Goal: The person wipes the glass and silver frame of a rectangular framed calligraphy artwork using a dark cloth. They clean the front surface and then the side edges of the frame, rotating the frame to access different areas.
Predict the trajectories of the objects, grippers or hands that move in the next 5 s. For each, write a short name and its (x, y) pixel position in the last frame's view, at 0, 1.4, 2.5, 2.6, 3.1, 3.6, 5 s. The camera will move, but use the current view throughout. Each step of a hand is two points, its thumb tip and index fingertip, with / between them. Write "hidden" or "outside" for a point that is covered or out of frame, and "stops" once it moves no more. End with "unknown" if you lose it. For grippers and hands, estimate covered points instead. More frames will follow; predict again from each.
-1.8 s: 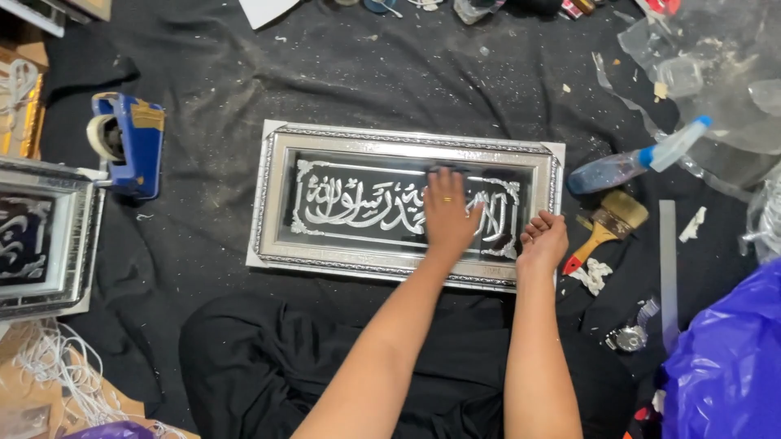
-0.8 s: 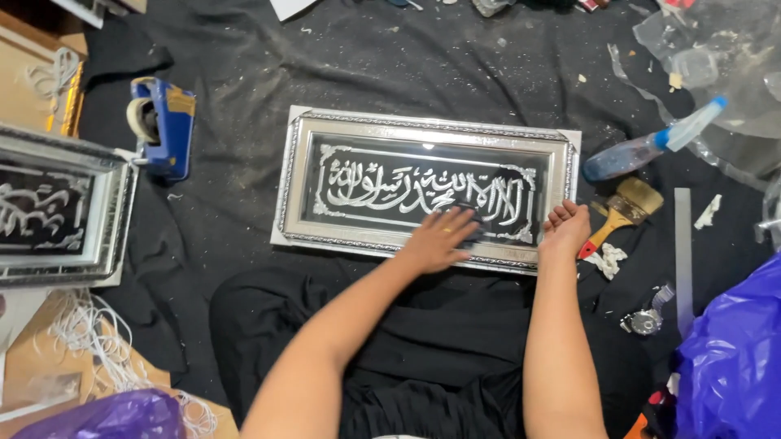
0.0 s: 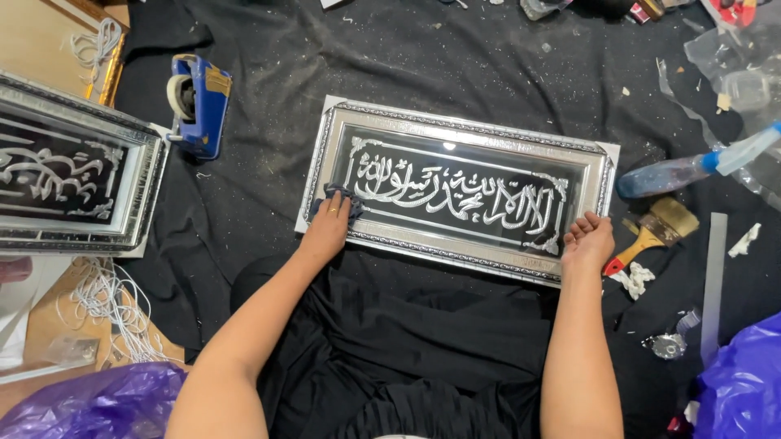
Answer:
dark wiping cloth: (338, 202) (551, 172) (451, 185) (504, 199) (473, 191) (356, 191) (344, 195)
left hand: (343, 223)/(347, 199) (570, 201)/(571, 169) (481, 203)/(461, 177) (538, 231)/(521, 199) (489, 221)/(488, 187) (396, 193)/(361, 180) (350, 226)/(352, 195)

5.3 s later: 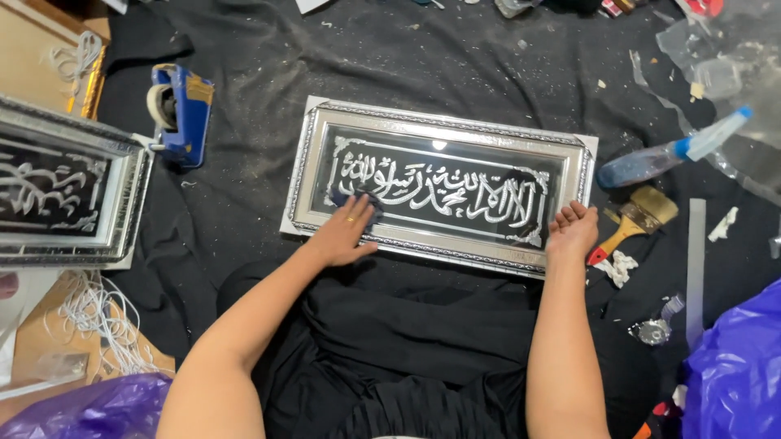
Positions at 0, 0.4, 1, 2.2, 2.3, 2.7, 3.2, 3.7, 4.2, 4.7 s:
dark wiping cloth: (358, 205) (475, 222) (491, 228) (534, 208) (536, 209) (384, 166) (405, 172) (547, 179) (391, 153) (404, 162)
left hand: (380, 249)/(371, 209) (489, 277)/(493, 230) (496, 263)/(507, 232) (561, 251)/(557, 215) (551, 248)/(554, 214) (405, 195)/(401, 162) (452, 191)/(420, 163) (564, 219)/(567, 183) (409, 179)/(409, 150) (444, 167)/(415, 150)

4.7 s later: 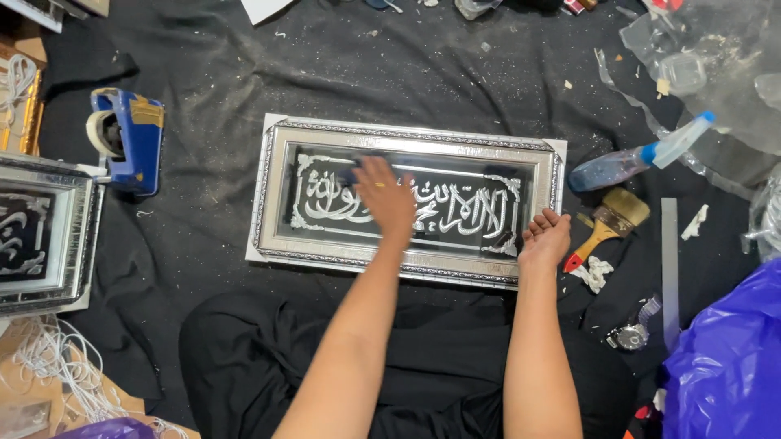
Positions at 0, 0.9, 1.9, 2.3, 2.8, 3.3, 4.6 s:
dark wiping cloth: (367, 171) (505, 232) (458, 175) (432, 206) (404, 224) (393, 174) (346, 161)
left hand: (409, 173)/(377, 157) (511, 269)/(526, 238) (479, 215)/(477, 177) (446, 249)/(453, 210) (419, 274)/(421, 232) (419, 202)/(411, 168) (378, 181)/(361, 152)
right hand: (569, 217)/(547, 212) (572, 214)/(550, 209) (557, 213)/(535, 211) (557, 211)/(534, 208) (558, 209)/(534, 207) (555, 210)/(532, 208) (548, 207)/(524, 208)

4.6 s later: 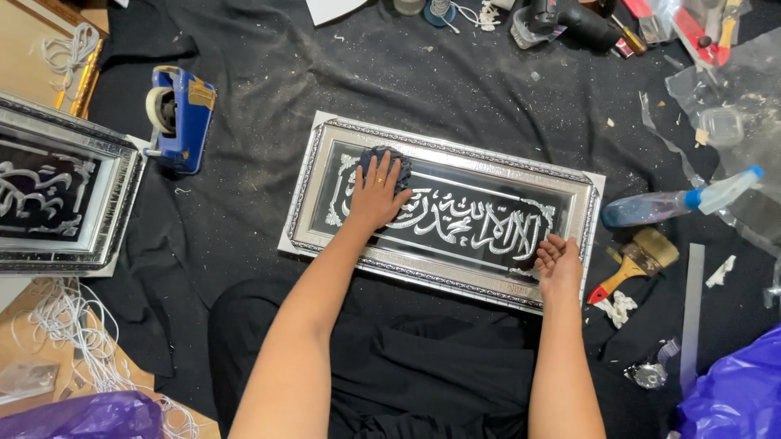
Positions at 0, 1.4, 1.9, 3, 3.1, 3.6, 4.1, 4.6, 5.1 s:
dark wiping cloth: (384, 167) (341, 168) (327, 213) (464, 256) (454, 264) (537, 258) (349, 219) (525, 211) (421, 177)
left hand: (413, 191)/(399, 161) (372, 191)/(354, 160) (362, 240)/(340, 205) (366, 228)/(340, 198) (327, 230)/(294, 206) (329, 220)/(294, 203) (326, 211)/(308, 194) (334, 214)/(312, 195) (333, 210)/(311, 194)
right hand: (575, 239)/(550, 237) (569, 239)/(544, 238) (567, 238)/(542, 237) (456, 265)/(476, 248) (423, 277)/(437, 252) (541, 265)/(567, 246) (333, 241)/(336, 213) (512, 216)/(527, 194) (401, 182)/(432, 169)

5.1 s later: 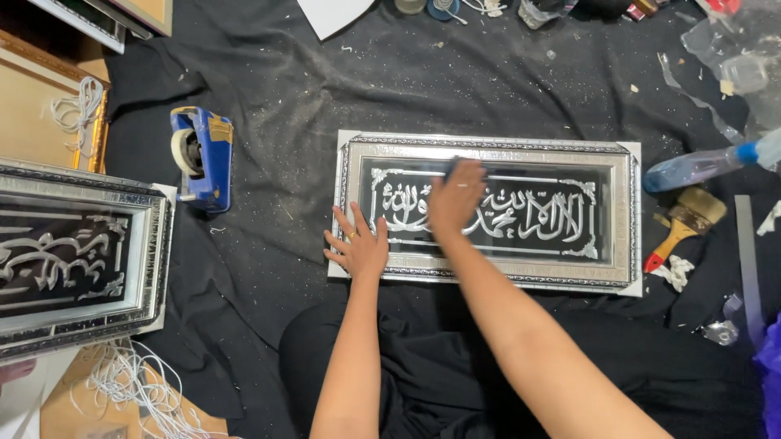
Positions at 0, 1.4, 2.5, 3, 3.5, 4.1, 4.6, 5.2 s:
dark wiping cloth: (458, 171) (389, 220) (574, 239) (397, 227) (556, 176) (535, 160) (519, 143) (507, 145)
left hand: (381, 219)/(353, 206) (370, 214)/(353, 206) (369, 214)/(353, 205) (368, 217)/(352, 207) (365, 216)/(335, 208) stops
right hand: (437, 178)/(468, 160) (375, 239)/(372, 215) (587, 250)/(584, 236) (389, 251)/(380, 235) (551, 170)/(555, 167) (538, 155)/(540, 141) (515, 150)/(515, 142) (507, 148)/(507, 147)

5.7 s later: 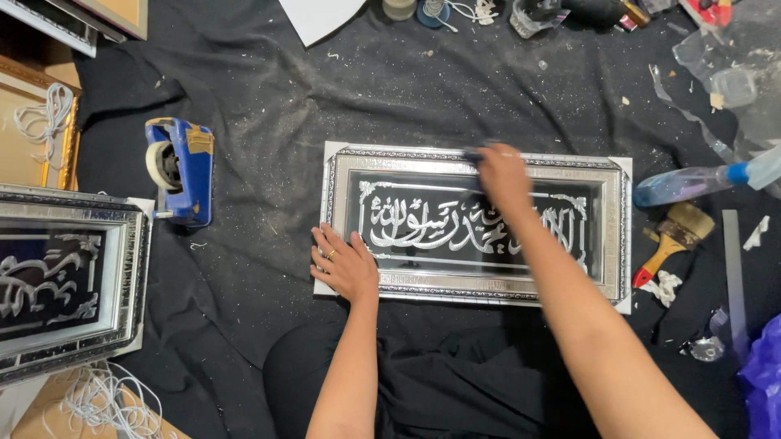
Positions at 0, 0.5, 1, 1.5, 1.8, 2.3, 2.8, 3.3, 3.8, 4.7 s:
dark wiping cloth: (481, 155) (391, 150) (360, 148) (322, 171) (321, 202) (324, 209) (330, 208) (363, 290) (378, 292) (497, 300)
left hand: (352, 233)/(323, 227) (354, 231)/(323, 226) (354, 232)/(323, 226) (355, 232)/(322, 227) (340, 238)/(310, 232) (282, 286)/(306, 289) (287, 282)/(305, 294) (276, 288)/(285, 289) (308, 258)/(311, 259) (373, 262)/(359, 249)
right hand: (483, 164)/(480, 151) (396, 159)/(395, 148) (366, 152)/(359, 141) (332, 174)/(322, 167) (327, 209)/(320, 207) (328, 217)/(320, 213) (335, 216)/(325, 214) (377, 307)/(368, 305) (382, 311)/(372, 299) (499, 306)/(492, 304)

